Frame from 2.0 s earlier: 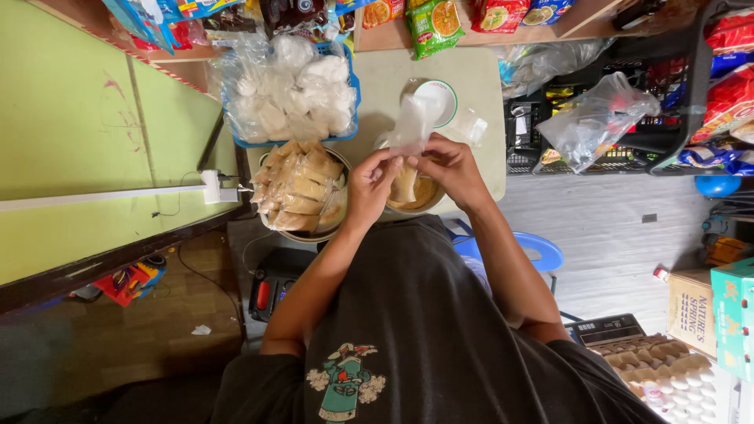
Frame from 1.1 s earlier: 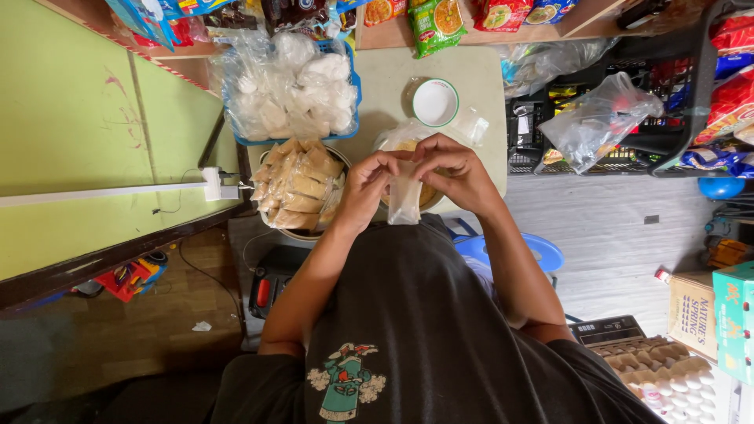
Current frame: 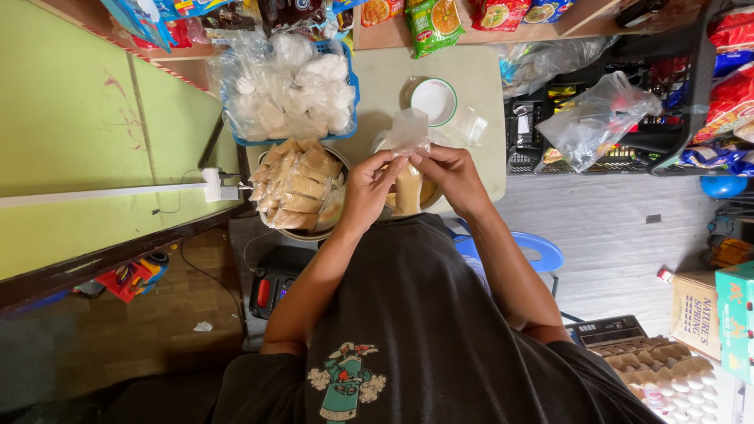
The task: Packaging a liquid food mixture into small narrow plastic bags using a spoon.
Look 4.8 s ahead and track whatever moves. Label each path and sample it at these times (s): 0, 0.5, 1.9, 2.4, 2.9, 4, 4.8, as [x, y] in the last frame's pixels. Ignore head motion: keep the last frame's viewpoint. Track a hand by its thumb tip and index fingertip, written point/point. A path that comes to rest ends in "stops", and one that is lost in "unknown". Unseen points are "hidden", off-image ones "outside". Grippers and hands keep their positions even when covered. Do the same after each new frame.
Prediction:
narrow plastic bag of tan mixture: [408, 165] [418, 155] [313, 175] [321, 172] hidden hidden hidden
narrow clear plastic bag: hidden hidden hidden hidden hidden [493, 133] [497, 153]
left hand: [402, 162]/[409, 157] [418, 184]/[420, 156] [315, 183]/[306, 167] [315, 176]/[304, 155] [368, 138]/[367, 133] [416, 110]/[409, 97] [501, 175]/[517, 130]
right hand: [414, 162]/[406, 155] [433, 150]/[425, 144] [377, 168]/[374, 159] [444, 171]/[440, 166] [481, 151]/[485, 149] [492, 134]/[493, 138] [506, 154]/[512, 148]

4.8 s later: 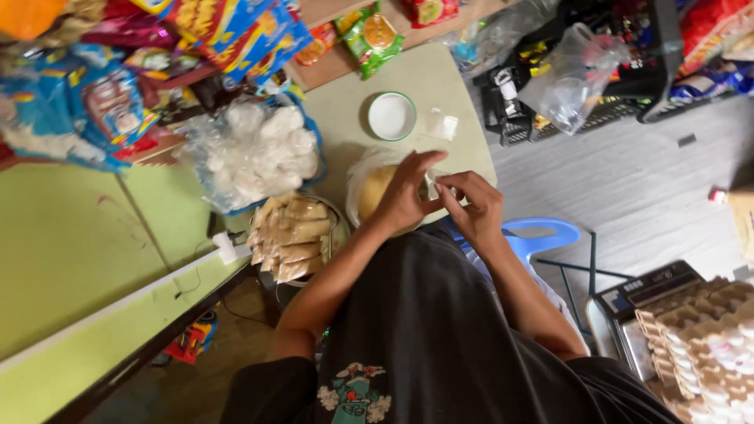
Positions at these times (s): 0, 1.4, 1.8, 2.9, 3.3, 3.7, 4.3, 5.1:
narrow clear plastic bag: [432, 186] [390, 223] [397, 226] [381, 227] [362, 220] [356, 220] [347, 215] [363, 214]
metal spoon: hidden hidden hidden hidden [421, 198] [419, 193] [395, 180] [410, 180]
left hand: [448, 201]/[444, 158] [380, 247]/[364, 217] [408, 229]/[393, 206] [381, 232]/[368, 217] [362, 232]/[347, 217] [360, 233]/[342, 218] [351, 233]/[333, 218] [359, 226]/[347, 213]
right hand: [440, 186]/[442, 179] [425, 223]/[424, 214] [397, 246]/[397, 225] [394, 247]/[398, 232] [423, 193]/[428, 187] [427, 200]/[431, 193] [391, 183]/[393, 181] [420, 172]/[415, 178]

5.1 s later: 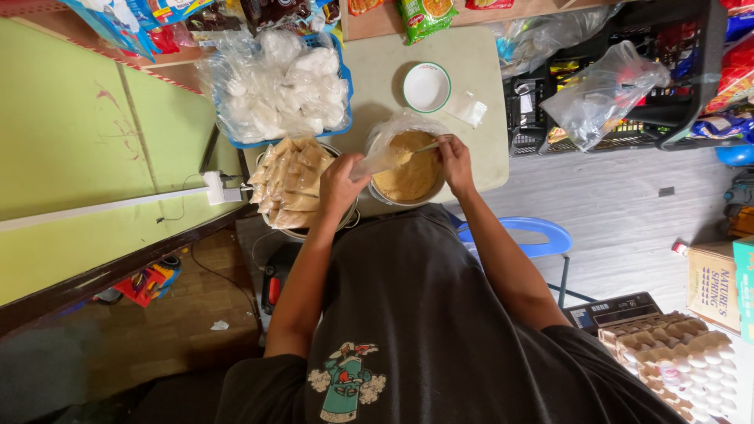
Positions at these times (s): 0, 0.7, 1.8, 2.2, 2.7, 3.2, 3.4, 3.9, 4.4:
narrow clear plastic bag: [376, 163] [387, 166] [377, 171] [380, 171] [387, 170] [388, 170] [388, 169] [391, 167] [382, 167]
metal spoon: [422, 148] [430, 152] [407, 159] [426, 151] [429, 153] [400, 168] [402, 164] [404, 165] [454, 152]
left hand: [368, 174]/[360, 157] [382, 175]/[375, 157] [378, 181]/[368, 165] [381, 183]/[370, 164] [387, 180]/[379, 162] [395, 178]/[386, 160] [394, 176]/[385, 160] [388, 177]/[381, 162] [366, 172]/[357, 158]
right hand: [440, 138]/[433, 143] [456, 138]/[448, 143] [409, 152]/[409, 156] [445, 138]/[436, 145] [460, 137]/[450, 141] [404, 168]/[403, 161] [405, 166]/[404, 161] [416, 173]/[415, 163] [498, 145]/[489, 144]

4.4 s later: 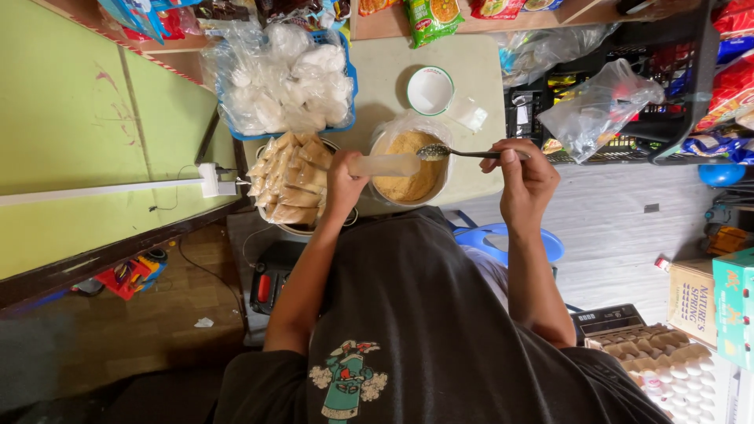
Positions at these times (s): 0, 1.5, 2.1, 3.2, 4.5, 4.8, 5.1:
narrow clear plastic bag: [385, 166] [355, 154] [362, 155] [376, 160] [363, 162] [365, 163] [369, 162]
metal spoon: [462, 153] [412, 137] [405, 156] [437, 149] [413, 145] [401, 161] [404, 164]
left hand: [369, 171]/[361, 156] [345, 168]/[334, 154] [350, 169]/[339, 152] [365, 171]/[356, 154] [353, 174]/[343, 161] stops
right hand: [506, 148]/[496, 147] [414, 137]/[413, 136] [414, 146]/[410, 149] [466, 137]/[459, 138] [419, 142]/[419, 141] [410, 154]/[409, 155] [412, 154]/[408, 158]

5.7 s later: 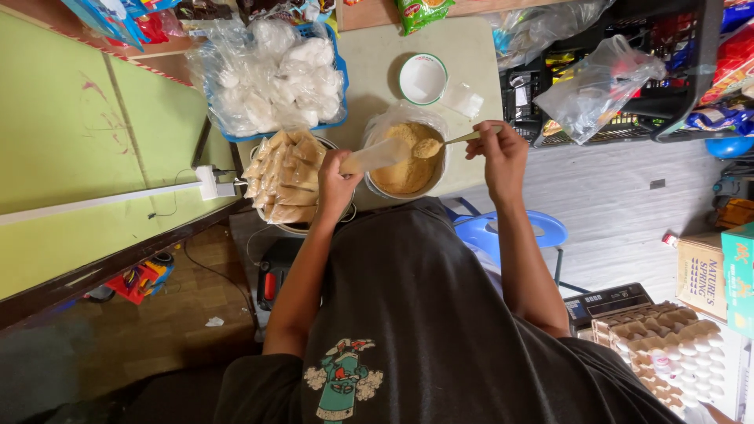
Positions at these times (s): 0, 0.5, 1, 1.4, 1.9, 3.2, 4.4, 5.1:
metal spoon: [450, 141] [438, 139] [403, 157] [453, 136] [413, 137] [428, 160] [436, 145] [408, 165]
right hand: [484, 124]/[474, 129] [472, 121]/[465, 124] [409, 163]/[407, 155] [494, 126]/[486, 127] [426, 140]/[427, 133] [449, 147]/[444, 152] [466, 143]/[464, 140] [414, 158]/[414, 162]

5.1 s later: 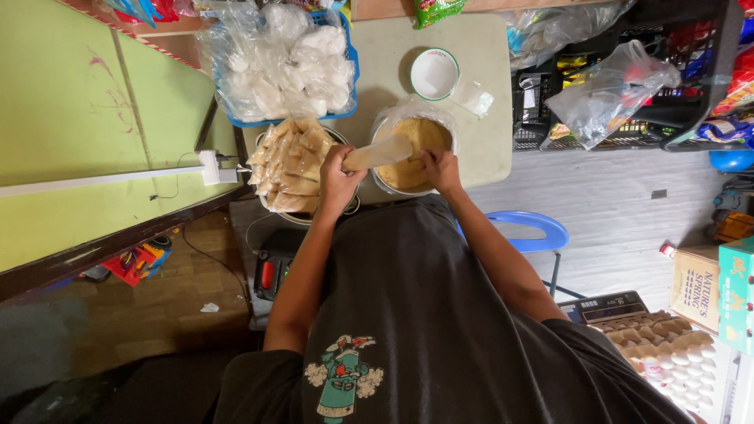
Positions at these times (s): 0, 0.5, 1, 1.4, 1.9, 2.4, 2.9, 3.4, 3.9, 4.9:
metal spoon: [415, 159] [438, 149] [469, 133] [407, 155] [475, 128] [431, 133] [414, 161] [445, 137] [466, 130] [464, 118]
right hand: [421, 151]/[420, 156] [464, 136]/[456, 139] [516, 116]/[504, 120] [413, 159]/[412, 151] [528, 121]/[516, 121] [446, 128]/[441, 127] [410, 144]/[407, 148] [471, 126]/[460, 128] [511, 109]/[498, 114] [511, 112]/[500, 111]

